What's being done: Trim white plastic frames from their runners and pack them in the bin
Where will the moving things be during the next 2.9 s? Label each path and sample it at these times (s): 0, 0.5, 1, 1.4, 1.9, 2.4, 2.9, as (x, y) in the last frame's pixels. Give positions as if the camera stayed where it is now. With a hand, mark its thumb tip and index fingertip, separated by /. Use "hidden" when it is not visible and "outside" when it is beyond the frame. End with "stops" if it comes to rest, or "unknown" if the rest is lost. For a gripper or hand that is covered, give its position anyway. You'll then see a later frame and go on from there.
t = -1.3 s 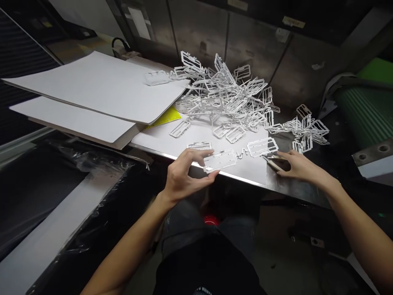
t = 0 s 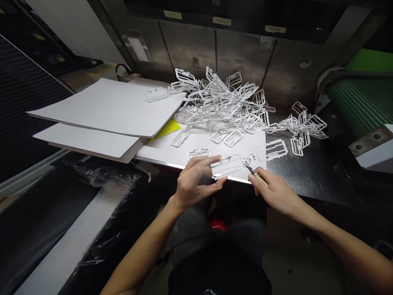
white plastic frame: (227, 166) (215, 164) (210, 164) (204, 160) (198, 155) stops
white plastic frame: (272, 151) (233, 140) (233, 140) (232, 140) (234, 149) (237, 152) (236, 153)
white zigzag plastic runner: (251, 158) (239, 156) (230, 155) (231, 153) (250, 141) (254, 147) (253, 147)
beige-handled cutters: (256, 175) (269, 158) (249, 147) (262, 136) (272, 162) (259, 162) (258, 163)
left hand: (224, 177)/(213, 178) (214, 169)/(212, 160) (212, 167)/(209, 149) (225, 154)/(228, 131) (231, 158)/(235, 139) (232, 163)/(239, 143) (230, 163)/(238, 143)
right hand: (248, 174)/(257, 186) (254, 165)/(266, 166) (237, 150)/(245, 149) (237, 142)/(249, 142) (267, 151)/(263, 158) (252, 162)/(254, 171) (250, 163)/(253, 173)

